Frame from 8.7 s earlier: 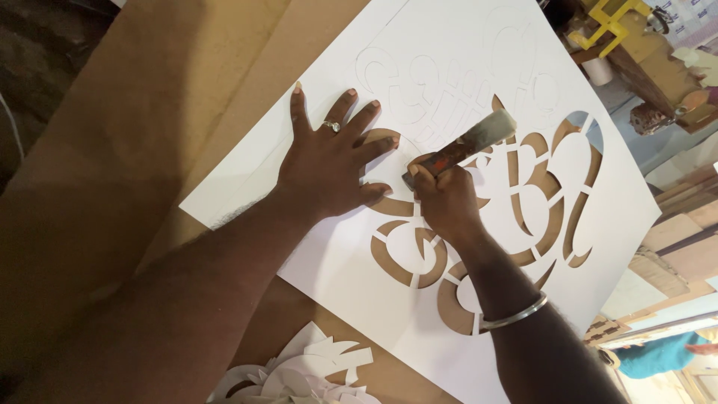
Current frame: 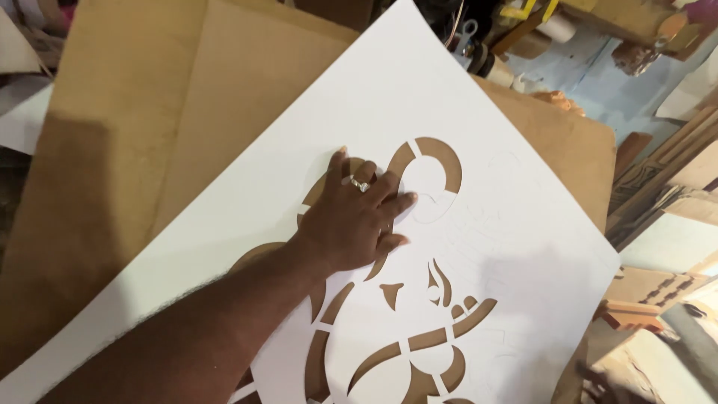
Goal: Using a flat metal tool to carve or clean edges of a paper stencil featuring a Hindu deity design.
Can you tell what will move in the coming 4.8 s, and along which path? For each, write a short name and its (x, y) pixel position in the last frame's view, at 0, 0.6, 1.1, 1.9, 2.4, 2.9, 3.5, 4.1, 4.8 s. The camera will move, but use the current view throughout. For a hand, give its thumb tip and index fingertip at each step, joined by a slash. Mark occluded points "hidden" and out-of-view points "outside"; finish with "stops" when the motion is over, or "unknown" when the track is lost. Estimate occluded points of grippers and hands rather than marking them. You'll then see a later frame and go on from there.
flat metal cutting blade: hidden (495, 200) (485, 197) (483, 195) (481, 194) (478, 193) (476, 189) (471, 183) (465, 178)
left hand: (402, 245)/(409, 199) (397, 231)/(400, 196) (395, 232)/(396, 195) (394, 233)/(394, 196) (392, 231)/(393, 196) (391, 231)/(391, 198) stops
right hand: (625, 362)/(659, 351) (445, 199)/(438, 200) (436, 197)/(426, 205) (433, 195)/(426, 202) (430, 195)/(424, 204) (427, 196)/(420, 204) (427, 200)/(420, 205) (423, 199)/(418, 211) (420, 198)/(418, 203)

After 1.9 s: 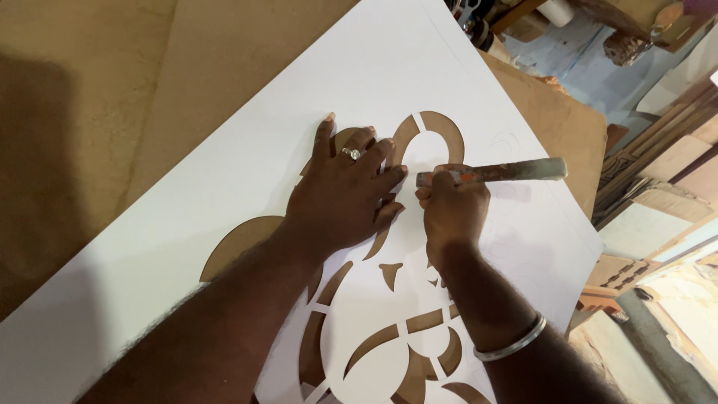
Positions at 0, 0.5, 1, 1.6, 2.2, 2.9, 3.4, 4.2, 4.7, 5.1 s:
flat metal cutting blade: (491, 174) (489, 173) (486, 172) (484, 168) (480, 161) (475, 155) (472, 155) (465, 151) (463, 151) (456, 151)
right hand: (438, 171)/(429, 179) (434, 172)/(426, 181) (431, 172)/(422, 181) (430, 176)/(421, 182) (427, 175)/(419, 188) (425, 174)/(421, 180) (426, 176)/(423, 186) (425, 180)/(422, 184) stops

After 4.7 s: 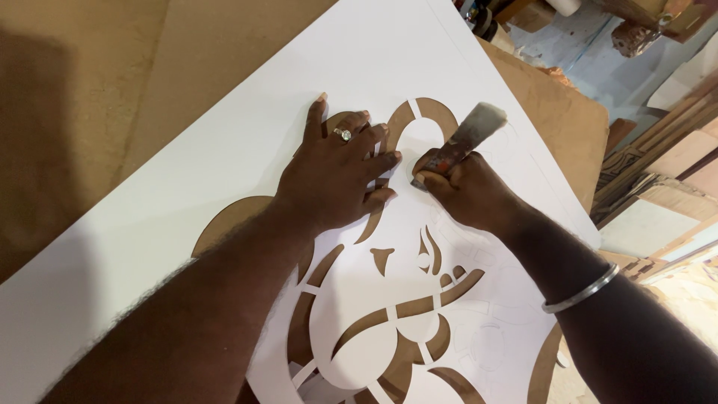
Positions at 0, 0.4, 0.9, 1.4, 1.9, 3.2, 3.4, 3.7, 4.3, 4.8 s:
flat metal cutting blade: (460, 145) (454, 145) (451, 146) (441, 149) (435, 154) (499, 192) (492, 194) (489, 194) (498, 208) (495, 227)
left hand: (388, 198)/(391, 159) (387, 198)/(390, 159) (388, 197)/(390, 157) (385, 198)/(387, 159) (385, 197)/(388, 156) (381, 201)/(387, 162) (381, 201)/(386, 162) (380, 201)/(385, 162) (382, 204)/(385, 163) (404, 200)/(407, 174)
right hand: (423, 176)/(419, 178) (420, 177)/(416, 177) (422, 178)/(419, 178) (418, 179)/(418, 178) (416, 184)/(411, 175) (444, 189)/(438, 188) (443, 189)/(434, 190) (442, 193)/(432, 193) (450, 194)/(441, 189) (446, 206)/(441, 199)

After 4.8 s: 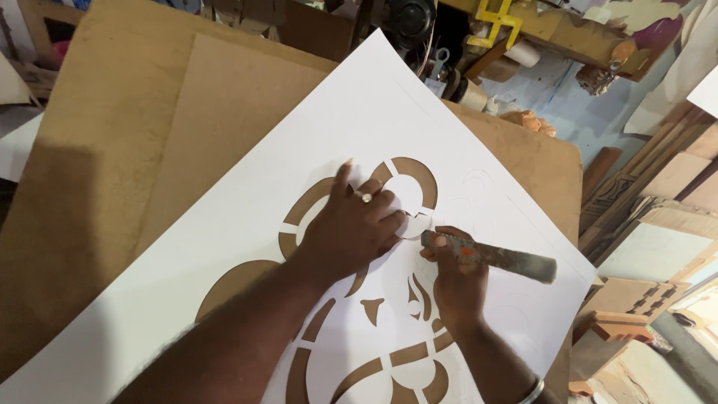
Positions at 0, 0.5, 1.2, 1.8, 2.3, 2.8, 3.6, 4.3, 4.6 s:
flat metal cutting blade: (490, 256) (488, 269) (488, 275) (483, 276) (470, 258) (465, 249) (442, 246) (420, 264) (414, 279)
large white paper stencil sheet: (350, 312) (350, 312) (350, 312) (350, 312) (348, 295) (345, 285) (325, 293) (337, 290) (337, 291)
left hand: (395, 240)/(395, 215) (399, 217)/(405, 214) (406, 241)/(407, 232) (97, 128)/(85, 114) (187, 249)/(171, 217) (220, 215)/(198, 173) (267, 175)/(248, 174) (266, 182)/(255, 184) (267, 183)/(245, 192)
right hand: (440, 241)/(436, 234) (440, 249)/(439, 241) (441, 255)/(437, 249) (439, 259)/(433, 251) (430, 250)/(417, 253) (426, 243)/(417, 250) (408, 238)/(394, 229) (379, 259)/(368, 257) (382, 278)/(384, 252)

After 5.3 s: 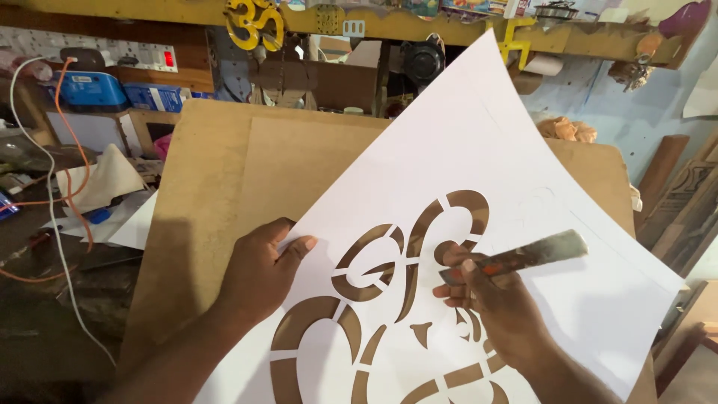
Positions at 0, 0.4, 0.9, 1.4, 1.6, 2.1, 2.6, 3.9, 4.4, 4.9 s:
flat metal cutting blade: (514, 259) (550, 353) (463, 359) (430, 402) outside (584, 403) outside (508, 197) (501, 200) (495, 199)
large white paper stencil sheet: (402, 323) (392, 305) (371, 260) (379, 260) (375, 264) (376, 279) (360, 250) stops
left hand: (311, 237)/(306, 238) (315, 183)/(303, 181) (381, 93)/(371, 80) (488, 149)/(515, 120) (452, 254)/(448, 222) (450, 277)/(438, 236) (428, 242)/(423, 204) (447, 250)/(417, 200) stops
right hand: (469, 262)/(449, 260) (496, 294)/(483, 277) (440, 329)/(424, 302) (406, 357)/(394, 330) (426, 363)/(415, 335) (531, 352)/(516, 327) (503, 354)/(487, 322) (469, 220)/(465, 228) (466, 223)/(461, 229) (463, 225)/(458, 231)

